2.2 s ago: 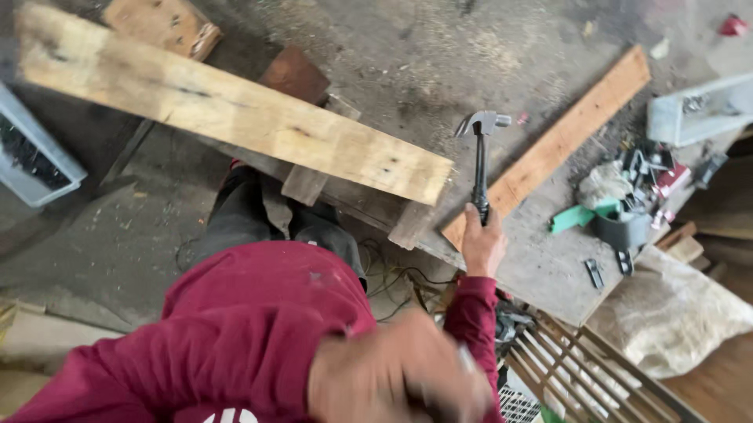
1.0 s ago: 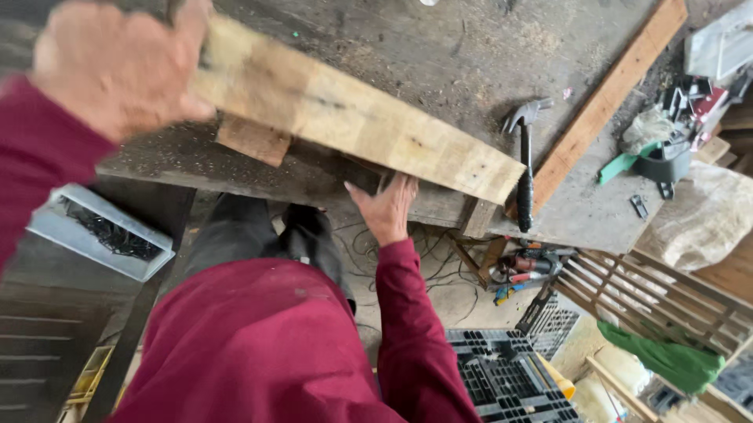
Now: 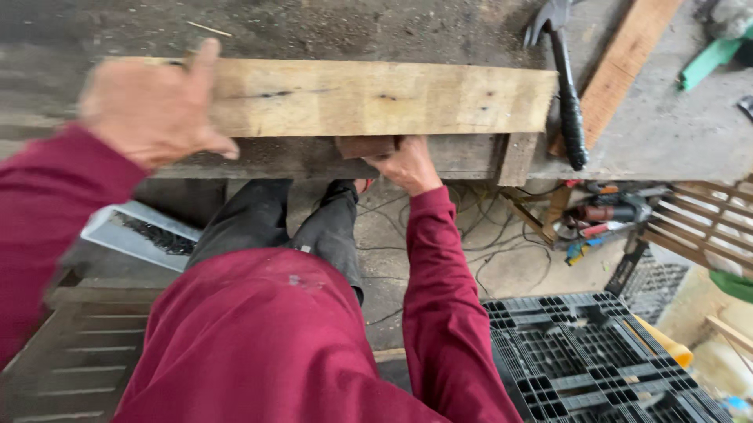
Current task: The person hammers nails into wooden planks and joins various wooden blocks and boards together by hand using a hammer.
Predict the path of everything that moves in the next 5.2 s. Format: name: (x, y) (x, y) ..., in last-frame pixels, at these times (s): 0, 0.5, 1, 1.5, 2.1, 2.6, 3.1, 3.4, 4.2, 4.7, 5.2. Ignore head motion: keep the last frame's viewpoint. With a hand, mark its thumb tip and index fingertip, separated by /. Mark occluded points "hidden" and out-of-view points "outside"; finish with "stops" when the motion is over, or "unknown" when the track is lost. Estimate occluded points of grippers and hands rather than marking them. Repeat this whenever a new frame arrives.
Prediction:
long pale wooden plank: (335, 99) (330, 92) (337, 51) (328, 41) (341, 36) stops
light orange wooden block: (239, 125) (239, 125) (183, 112) (218, 113) (271, 115) (289, 130) (279, 130) (253, 133) (267, 123) (274, 122) (263, 127)
dark brown wooden block: (365, 147) (357, 128) (357, 128) (357, 128) (357, 128) (352, 137) (345, 138) (368, 145) (325, 128) (331, 131) (330, 121)
left hand: (223, 156)/(190, 40) (230, 136)/(195, 46) (218, 72)/outside (223, 70)/outside (232, 71)/(196, 4) (282, 168)/(261, 87) (272, 166)/(255, 83) (253, 168)/(228, 87) (261, 158)/(244, 73) (268, 157)/(252, 79) (301, 181)/(227, 141)
right hand: (362, 153)/(379, 119) (256, 194)/(275, 155) (196, 128)/(215, 85) (172, 124)/(157, 69) (336, 181)/(372, 142) (355, 139)/(383, 110) (332, 178)/(377, 103) (338, 178)/(393, 110) (311, 164)/(355, 90) stops

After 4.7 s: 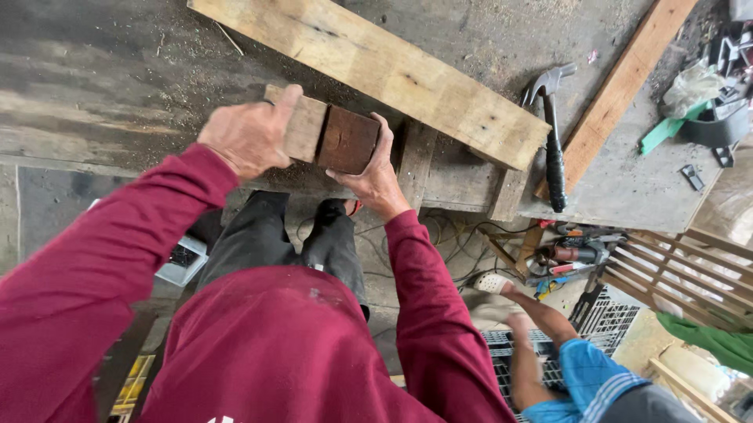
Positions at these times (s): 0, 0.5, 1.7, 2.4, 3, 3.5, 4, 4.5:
light orange wooden block: (300, 126) (286, 130) (301, 134) (302, 135) (303, 137) (290, 128) (298, 138) (307, 153)
dark brown wooden block: (348, 141) (349, 132) (341, 142) (355, 151) (354, 151) (364, 144) (374, 157) (374, 157)
left hand: (286, 158)/(283, 86) (311, 186)/(248, 140) (282, 165)/(282, 86) (287, 170)/(281, 88) (298, 181)/(248, 87) (306, 167)/(246, 103) (249, 135)/(244, 116) (283, 166)/(274, 142)
right hand: (327, 173)/(376, 110) (329, 170)/(377, 109) (332, 169)/(353, 106) (361, 184)/(386, 122) (365, 188)/(379, 120) (370, 180)/(389, 111) (286, 176)/(335, 125) (325, 193)/(358, 160)

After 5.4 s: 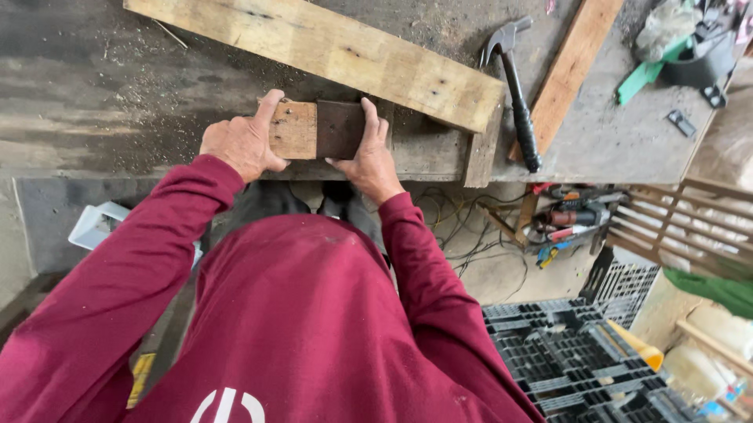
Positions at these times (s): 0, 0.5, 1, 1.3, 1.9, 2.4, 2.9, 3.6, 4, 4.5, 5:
long pale wooden plank: (315, 43) (315, 43) (315, 43) (315, 43) (288, 65) (338, 120) (310, 109) (314, 107) (312, 106) (307, 100) (266, 86)
light orange wooden block: (293, 130) (177, 108) (157, 111) stops
dark brown wooden block: (340, 129) (333, 130) (314, 130) stops
short grey wooden slat: (387, 129) (387, 129) (387, 129) (387, 129) (387, 129) (387, 129) (372, 156) (380, 152) (383, 153) (366, 159) (358, 149)
left hand: (283, 166)/(273, 91) (189, 151)/(143, 75) (157, 136)/(131, 137) (161, 163)/(126, 165) (216, 141)/(180, 84) (216, 144)/(210, 88) (323, 155)/(303, 68) (329, 148)/(319, 68) (331, 147)/(321, 68) (308, 152)/(266, 108) (110, 134)/(14, 46)
right hand: (330, 162)/(368, 98) (332, 169)/(370, 99) (353, 153)/(356, 128) (234, 57)/(229, 64) (288, 81)/(262, 76) (299, 128)/(275, 126) (354, 173)/(377, 138) (343, 136)/(357, 85) (343, 141)/(356, 85) (337, 135)/(347, 91) (349, 136)/(336, 122)

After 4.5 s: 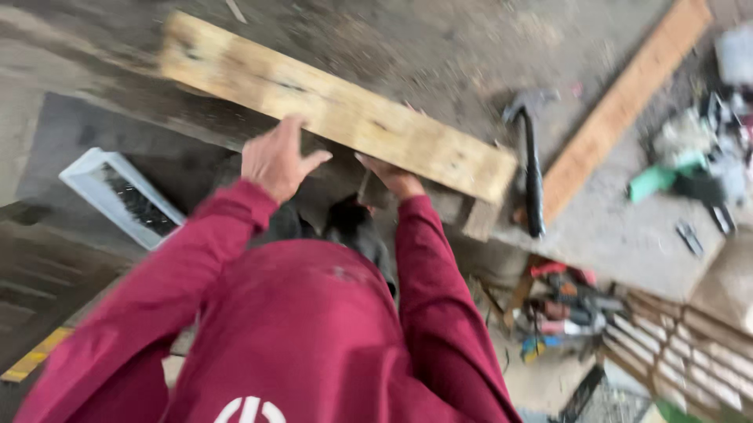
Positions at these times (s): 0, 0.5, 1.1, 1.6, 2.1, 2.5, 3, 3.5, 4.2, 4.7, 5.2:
long pale wooden plank: (339, 112) (307, 91) (307, 91) (307, 91) (343, 102) (285, 102) (280, 114) (328, 123) (306, 113) (293, 121) (319, 127)
light orange wooden block: (208, 96) (208, 96) (122, 19) (100, 49) hidden hidden hidden hidden hidden hidden hidden
short grey wooden slat: (379, 182) (376, 175) (389, 194) (371, 193) hidden hidden hidden (388, 189) (415, 111) (414, 110) (402, 146)
left hand: (326, 155)/(300, 106) (162, 98)/(115, 12) (140, 88)/(143, 9) (201, 115)/(166, 36) (352, 159)/(378, 93) (302, 145)/(315, 116) (302, 156)/(305, 127) (351, 165)/(369, 104) (337, 156)/(346, 96) (341, 169)/(328, 114) (350, 174)/(358, 100)
right hand: (358, 155)/(378, 118) (370, 162)/(362, 146) (383, 188)/(377, 168) (362, 180)/(358, 166) (351, 163)/(388, 129) (366, 151)/(381, 112) (373, 152)/(392, 108) (369, 153)/(390, 106) (375, 153)/(395, 106) (389, 150)/(400, 106) (365, 164)/(392, 114)

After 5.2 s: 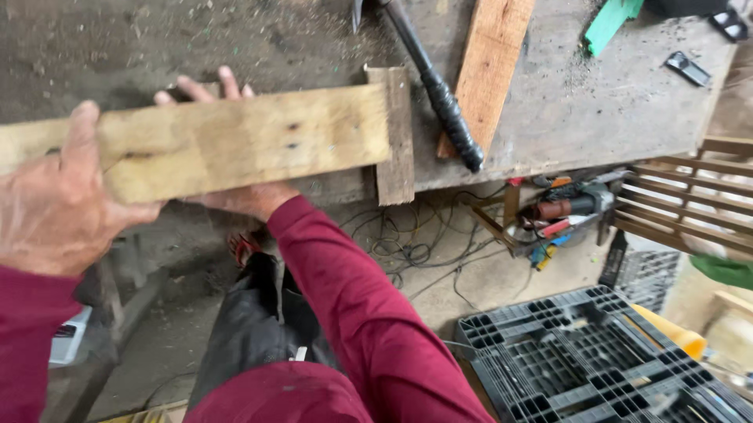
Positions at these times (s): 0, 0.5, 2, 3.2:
long pale wooden plank: (77, 162) (88, 145) (85, 169) (98, 168)
short grey wooden slat: (200, 142) (211, 200) (168, 84) (180, 82)
short grey wooden slat: (394, 136) (384, 163) (371, 137) (371, 137)
left hand: (151, 211)/(74, 108) (110, 205)/(9, 94) (106, 221)/(26, 127) (110, 227)/(35, 124)
right hand: (166, 188)/(151, 103) (353, 172)/(374, 92) (172, 198)/(138, 139) (165, 193)/(143, 125)

